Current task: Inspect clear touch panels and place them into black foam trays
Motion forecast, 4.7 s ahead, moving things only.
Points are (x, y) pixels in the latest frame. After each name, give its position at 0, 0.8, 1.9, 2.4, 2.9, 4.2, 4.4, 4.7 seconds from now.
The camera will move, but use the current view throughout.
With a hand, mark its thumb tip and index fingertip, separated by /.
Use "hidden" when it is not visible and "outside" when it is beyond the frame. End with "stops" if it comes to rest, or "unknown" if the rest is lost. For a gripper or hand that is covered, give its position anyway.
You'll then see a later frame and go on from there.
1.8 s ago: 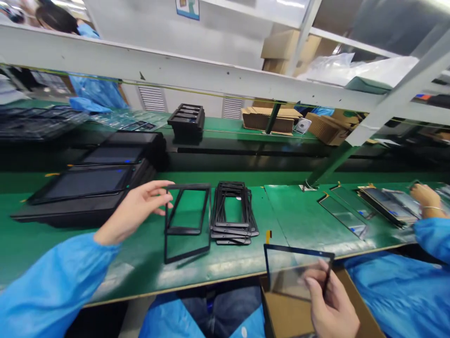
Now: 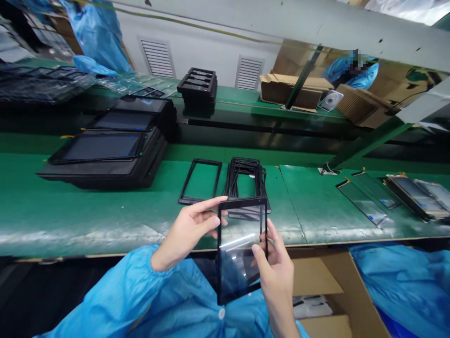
clear touch panel: (243, 250) (245, 267) (245, 245) (247, 248) (238, 255) (251, 264) (256, 267) (253, 262)
black plastic bezel frame: (243, 250) (235, 267) (235, 247) (234, 252) (232, 261) (228, 269) (232, 269) (239, 264)
right hand: (255, 242)/(267, 220) (274, 221)/(265, 228) (289, 233)/(277, 238) (291, 236)/(277, 241) (275, 243)/(269, 237) (278, 232)/(262, 239) (253, 237)/(244, 245) (296, 231)/(283, 222)

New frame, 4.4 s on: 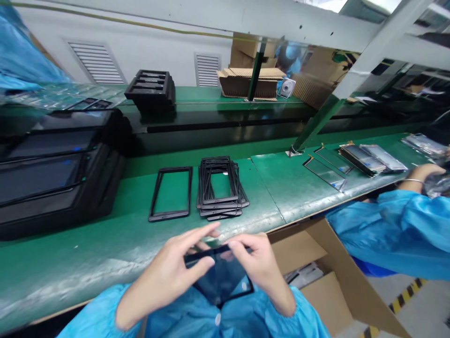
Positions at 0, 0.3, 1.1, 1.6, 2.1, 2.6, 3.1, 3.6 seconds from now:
clear touch panel: (219, 274) (225, 267) (234, 244) (236, 240) (238, 234) (231, 245) (240, 227) (244, 239)
black plastic bezel frame: (219, 274) (225, 267) (234, 244) (236, 240) (238, 234) (231, 245) (240, 227) (244, 239)
left hand: (213, 255)/(220, 225) (209, 241)/(213, 229) (211, 233)/(215, 228) (217, 249)/(222, 227) (217, 270)/(223, 226) (217, 243)/(217, 207) (199, 234)/(209, 226) (194, 235)/(206, 228)
right hand: (227, 238)/(220, 249) (267, 219)/(257, 214) (270, 228)/(262, 210) (246, 231)/(256, 210) (248, 227)/(261, 209) (240, 236)/(253, 215) (246, 232)/(253, 216) (245, 249)/(248, 237)

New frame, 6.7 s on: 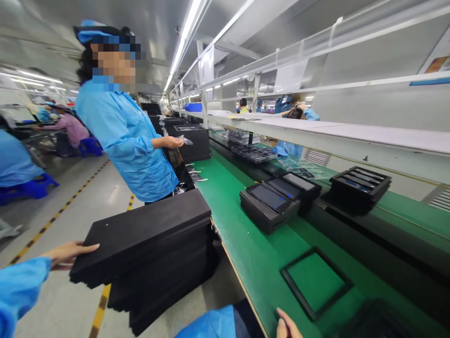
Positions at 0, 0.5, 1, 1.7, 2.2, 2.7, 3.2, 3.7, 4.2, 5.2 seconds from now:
black foam tray: hidden hidden (252, 181) (266, 186) stops
black plastic bezel frame: (316, 283) (316, 283) (316, 283) (316, 283) (316, 283) (302, 256) (318, 333) outside outside outside

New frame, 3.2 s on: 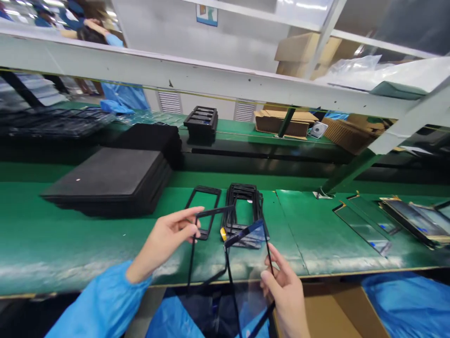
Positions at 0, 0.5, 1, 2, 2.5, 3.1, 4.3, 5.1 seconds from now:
clear touch panel: (250, 280) (238, 284) (238, 288) (237, 273) (238, 270) (247, 284) (251, 265) (241, 272)
black plastic bezel frame: (211, 252) (225, 255) (233, 268) (242, 278) (243, 278) (237, 299) (236, 283) (238, 293)
left hand: (198, 225)/(201, 209) (207, 240)/(214, 224) (213, 239)/(217, 224) (220, 244)/(221, 225) (222, 243)/(221, 224) (222, 260)/(224, 243) (221, 249)/(213, 237) (236, 259)/(244, 250)
right hand: (264, 266)/(269, 246) (252, 265)/(257, 244) (253, 269)/(258, 248) (254, 272)/(264, 249) (253, 273)/(263, 251) (268, 253)/(263, 250) (289, 261)/(277, 270) (277, 269)/(273, 266)

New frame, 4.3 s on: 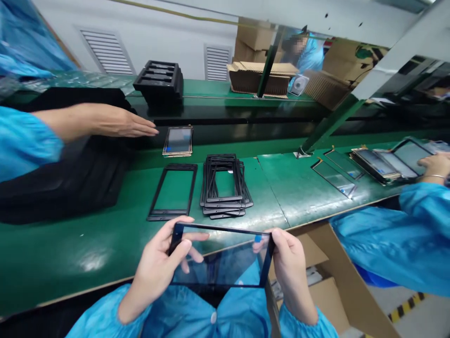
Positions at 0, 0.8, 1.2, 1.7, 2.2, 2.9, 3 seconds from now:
clear touch panel: (220, 256) (201, 272) (200, 273) (220, 268) (235, 266) (222, 250) (221, 249)
black plastic bezel frame: (220, 256) (201, 272) (200, 273) (220, 268) (235, 266) (222, 250) (221, 249)
left hand: (193, 233)/(186, 220) (215, 238)/(223, 227) (218, 243)/(232, 237) (216, 235)/(224, 228) (216, 240)/(221, 226) (197, 228)/(195, 217) (195, 228)/(195, 216)
right hand: (270, 227)/(260, 237) (258, 238)/(255, 234) (251, 239)/(247, 234) (261, 226)/(248, 234) (257, 229)/(242, 241) (266, 230)/(262, 223) (266, 231)/(262, 226)

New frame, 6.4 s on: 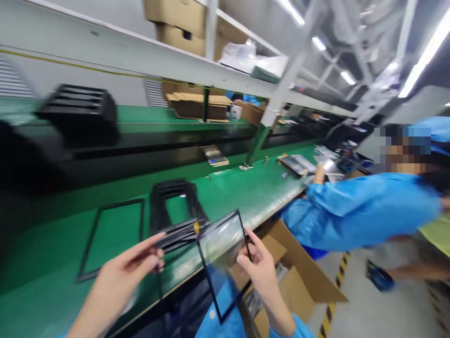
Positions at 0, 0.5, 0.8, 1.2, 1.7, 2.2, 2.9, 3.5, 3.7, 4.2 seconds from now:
clear touch panel: (225, 263) (202, 292) (202, 293) (200, 286) (186, 288) (175, 284) (177, 304) (169, 296) (168, 294) (167, 293)
black plastic bezel frame: (181, 272) (175, 280) (178, 285) (185, 290) (188, 288) (186, 283) (182, 306) (174, 297) stops
left hand: (163, 251)/(168, 241) (152, 262)/(159, 241) (152, 269)/(160, 247) (161, 267)/(163, 244) (158, 264)/(160, 242) (158, 262)/(161, 244) (155, 281)/(160, 263) (149, 276)/(154, 261) (141, 276)/(142, 265) (139, 274)/(135, 265)
right hand: (237, 253)/(243, 227) (215, 272)/(220, 245) (217, 274)/(221, 246) (214, 272)/(221, 244) (206, 275)/(216, 246) unknown

